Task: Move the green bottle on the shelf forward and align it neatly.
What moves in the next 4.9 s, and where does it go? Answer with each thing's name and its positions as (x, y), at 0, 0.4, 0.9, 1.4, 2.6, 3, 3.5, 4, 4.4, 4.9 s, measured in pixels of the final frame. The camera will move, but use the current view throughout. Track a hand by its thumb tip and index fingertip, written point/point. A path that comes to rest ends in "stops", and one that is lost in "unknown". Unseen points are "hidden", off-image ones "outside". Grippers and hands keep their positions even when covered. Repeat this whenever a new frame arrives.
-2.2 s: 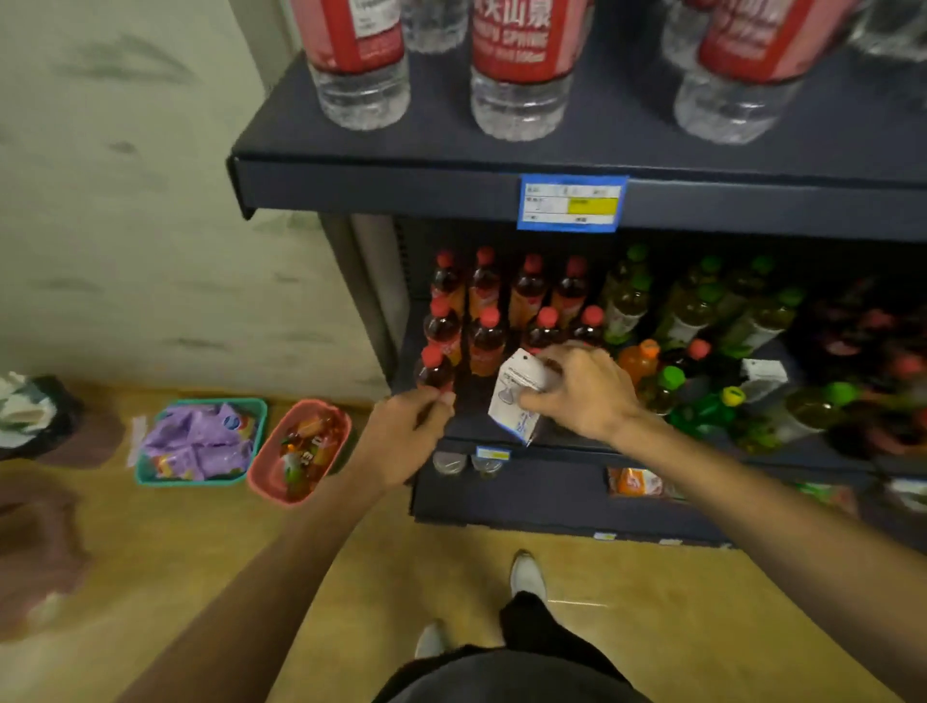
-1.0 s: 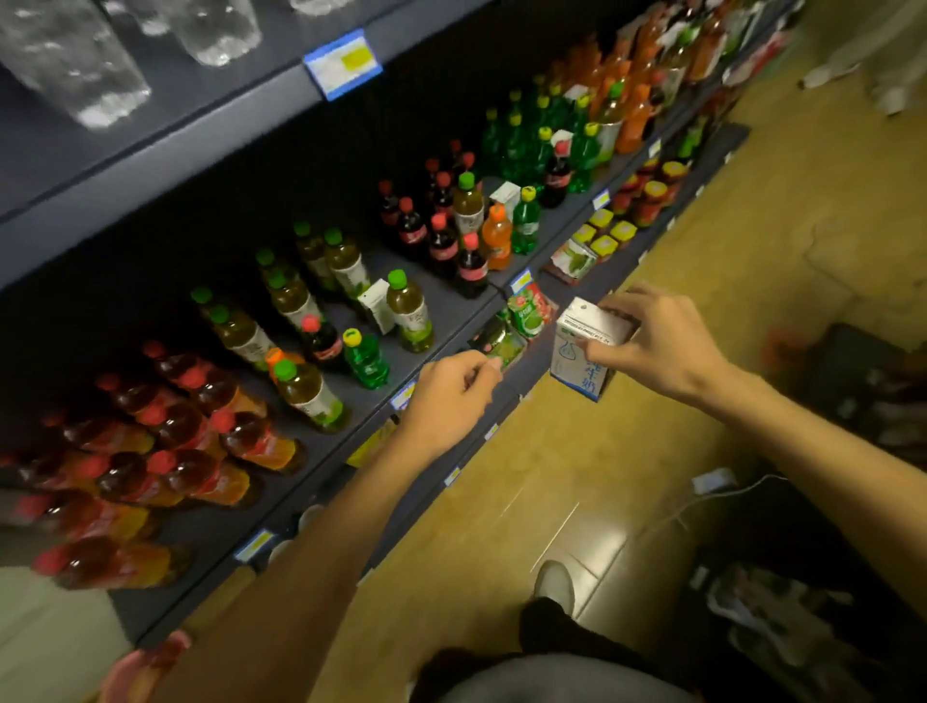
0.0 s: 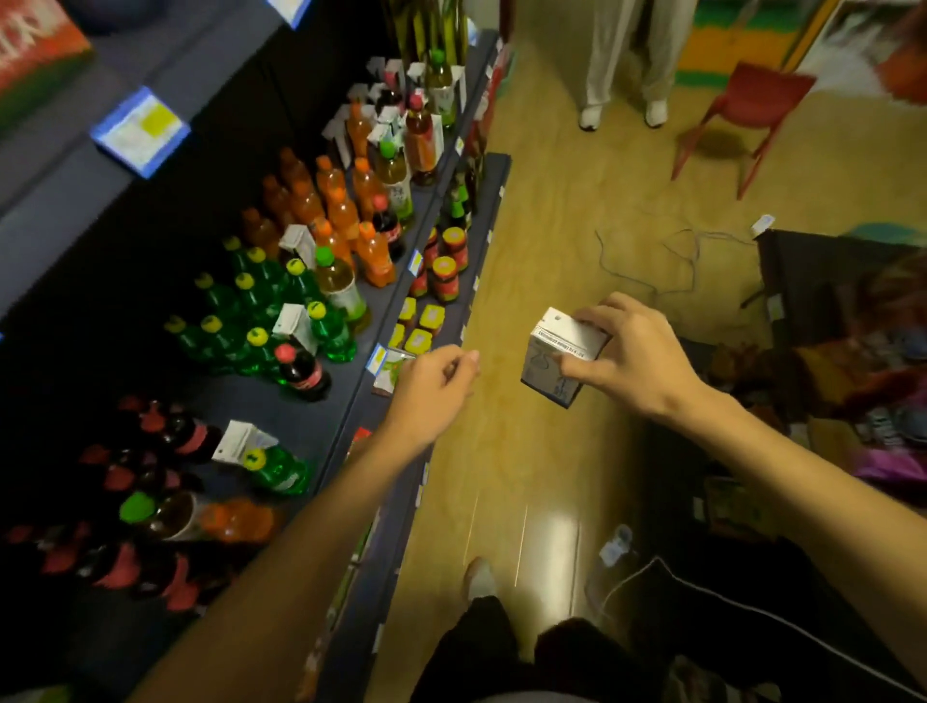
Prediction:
white and blue milk carton: (559, 357) (590, 229) (570, 105) (502, 56) (433, 104) (428, 135) (430, 144) (423, 148) (427, 141) (420, 124)
red-capped iced tea bottle: (420, 138) (420, 138) (420, 138) (420, 138) (455, 145) (461, 151) stops
left hand: (472, 351)/(474, 377) (525, 239)/(526, 263) (522, 120)/(530, 133) (455, 82)/(460, 103) (454, 114)/(449, 119) (463, 119)/(456, 122) (467, 112)/(459, 113) stops
right hand: (555, 358)/(567, 315) (591, 216)/(594, 206) (568, 102)/(566, 87) (503, 55)/(498, 46) (440, 102)/(420, 96) (435, 133)/(412, 129) (435, 140)/(415, 137) (428, 144)/(409, 141) (431, 138)/(410, 133) (443, 92)/(440, 100)

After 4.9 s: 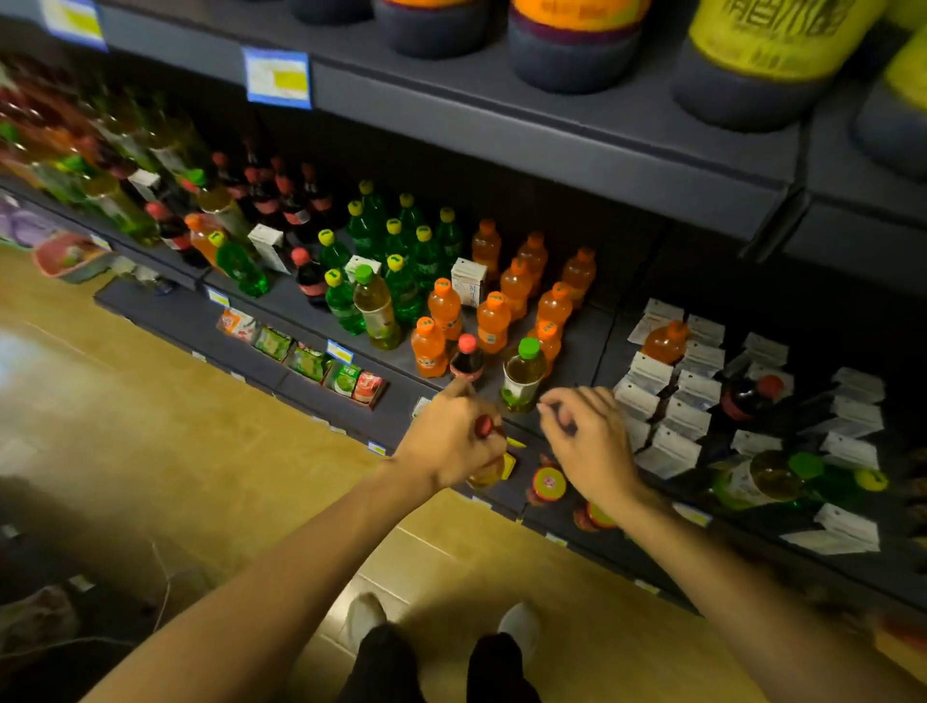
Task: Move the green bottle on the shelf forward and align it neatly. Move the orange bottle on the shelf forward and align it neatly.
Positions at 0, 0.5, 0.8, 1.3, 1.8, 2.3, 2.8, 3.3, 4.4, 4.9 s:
red-capped iced tea bottle: (487, 452) (211, 387) (37, 404) outside outside outside outside outside outside outside
left hand: (497, 438)/(498, 424) (171, 361)/(181, 347) outside outside outside outside outside outside outside outside
right hand: (545, 405)/(546, 405) (223, 278)/(230, 287) (37, 279)/(48, 289) outside outside outside outside outside outside outside

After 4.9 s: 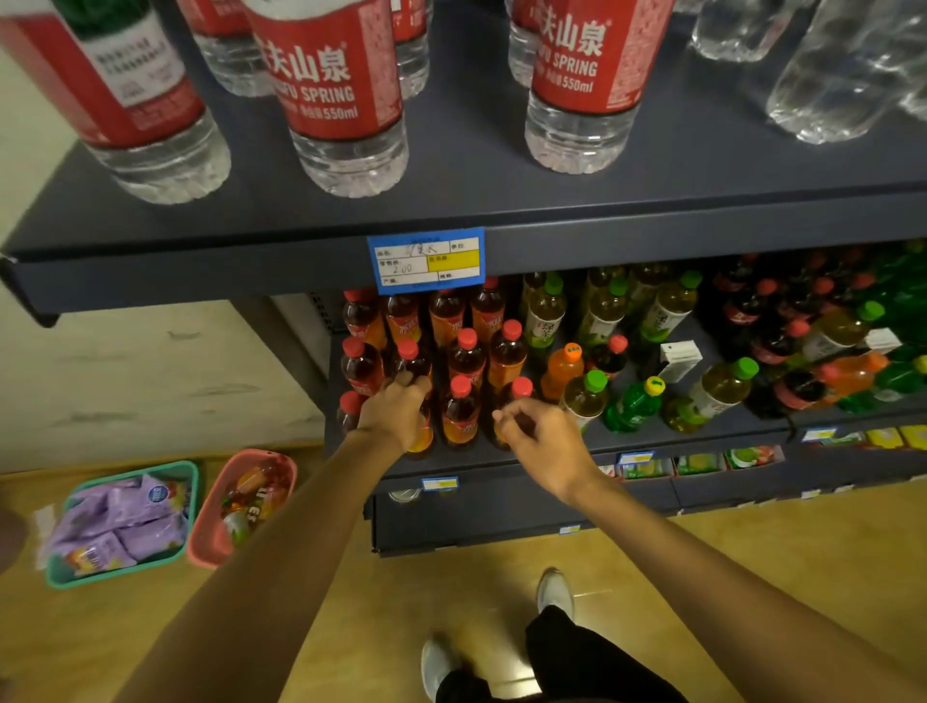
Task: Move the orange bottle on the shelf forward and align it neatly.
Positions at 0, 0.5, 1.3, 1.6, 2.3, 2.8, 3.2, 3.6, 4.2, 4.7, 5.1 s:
green soda bottle with yellow cap: (634, 406) (634, 406) (634, 406) (634, 406) (634, 406) (634, 406) (634, 406) (634, 406) (646, 410) (657, 421) (689, 403)
left hand: (417, 411)/(427, 381) (436, 414)/(443, 390) (665, 476)/(661, 469) (694, 503)/(689, 495) (626, 397)/(618, 363) (619, 386)/(609, 364) (620, 356)/(607, 344) (622, 351)/(609, 333) (668, 398)/(665, 371) (687, 405)/(670, 380) (737, 382)/(714, 374)
right hand: (495, 414)/(497, 427) (587, 437)/(586, 447) (882, 537)/(879, 537) (882, 526)/(881, 526) (802, 422)/(797, 423) (822, 386)/(822, 383) (834, 387)/(826, 382) (798, 352)/(787, 349) (815, 353)/(807, 352) (844, 364)/(837, 361) (827, 386)/(819, 383)

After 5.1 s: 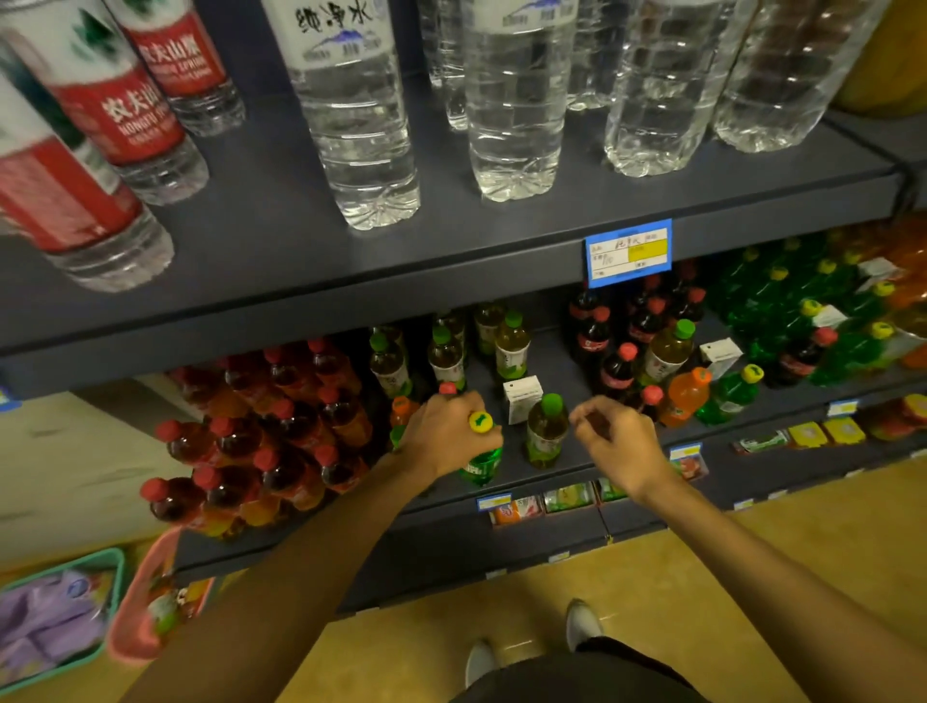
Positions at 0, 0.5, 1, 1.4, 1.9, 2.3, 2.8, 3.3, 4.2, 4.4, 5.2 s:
green soda bottle with yellow cap: (481, 449) (551, 477) (759, 497) (923, 488) (923, 411) outside outside outside outside outside outside
green-capped green tea bottle: (912, 331) (912, 331) (912, 331) (912, 331) (912, 331) (912, 331) (914, 333) (920, 339) outside outside outside
left hand: (496, 428)/(478, 422) (583, 448)/(552, 447) (812, 480)/(778, 470) outside outside outside/(924, 337) outside outside outside outside outside
right hand: (577, 423)/(570, 420) (645, 483)/(643, 486) (906, 481)/(901, 489) outside outside outside outside/(921, 293) outside outside outside outside

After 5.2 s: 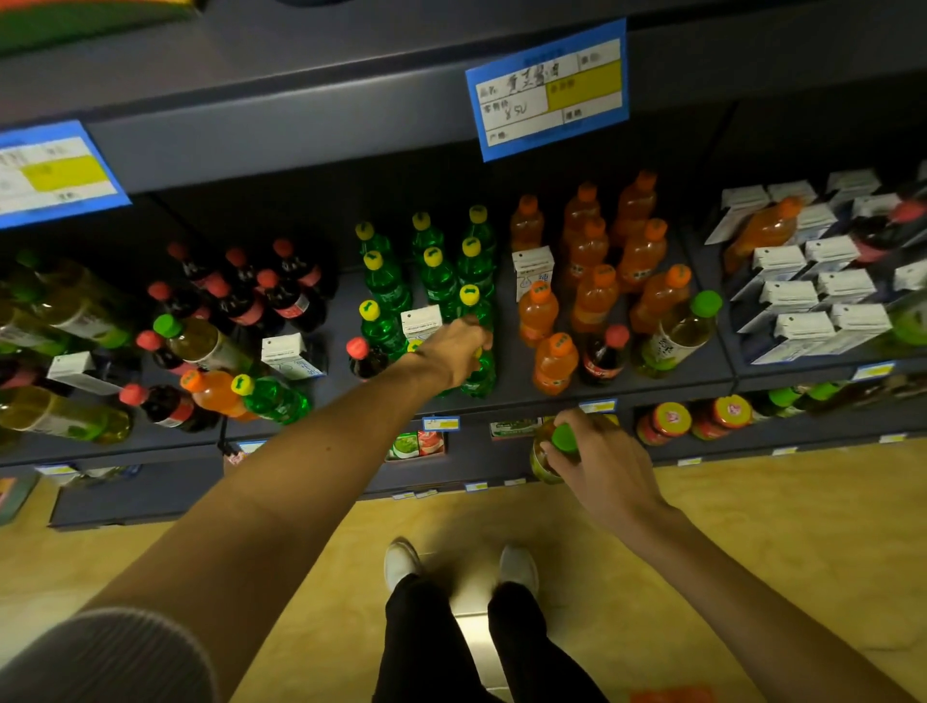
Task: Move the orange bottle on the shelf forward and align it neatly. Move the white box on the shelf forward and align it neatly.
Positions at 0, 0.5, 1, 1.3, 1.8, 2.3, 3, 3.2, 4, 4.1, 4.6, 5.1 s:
green-capped green tea bottle: (552, 452) (549, 453) (540, 442) (465, 423) (113, 537) outside outside outside outside outside outside outside
left hand: (472, 357)/(483, 339) (485, 358)/(487, 337) (467, 359)/(473, 332) (369, 391)/(374, 369) outside outside outside outside outside outside outside outside
right hand: (541, 438)/(556, 417) (540, 442)/(554, 422) (524, 423)/(540, 405) (419, 398)/(436, 381) outside/(37, 505) outside outside outside outside outside outside outside

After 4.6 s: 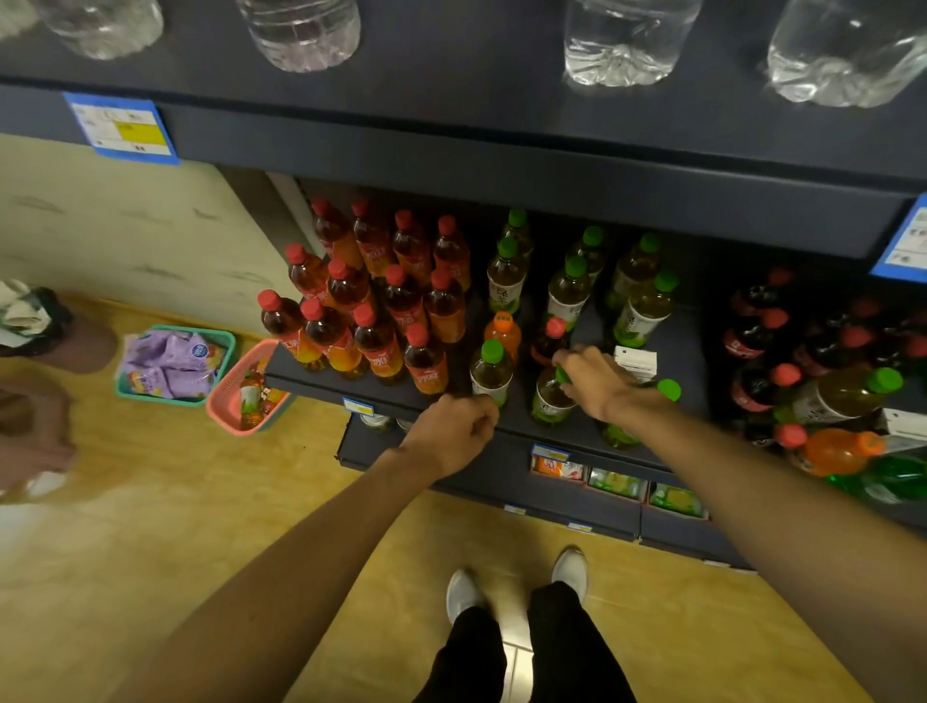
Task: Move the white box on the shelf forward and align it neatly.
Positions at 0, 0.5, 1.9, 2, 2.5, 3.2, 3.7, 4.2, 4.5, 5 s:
red-capped cola bottle: (547, 342) (547, 342) (554, 332) (554, 324) (642, 305) outside outside outside outside outside
left hand: (486, 424)/(491, 426) (499, 401)/(505, 402) (458, 400)/(469, 392) (467, 396)/(475, 392) (542, 385)/(548, 386) (757, 465)/(754, 463) (923, 562)/(913, 562) outside outside (916, 404)/(897, 379)
right hand: (569, 385)/(558, 363) (553, 362)/(560, 343) (548, 317)/(557, 310) (552, 309)/(561, 305) (655, 277)/(663, 281) outside outside outside outside outside

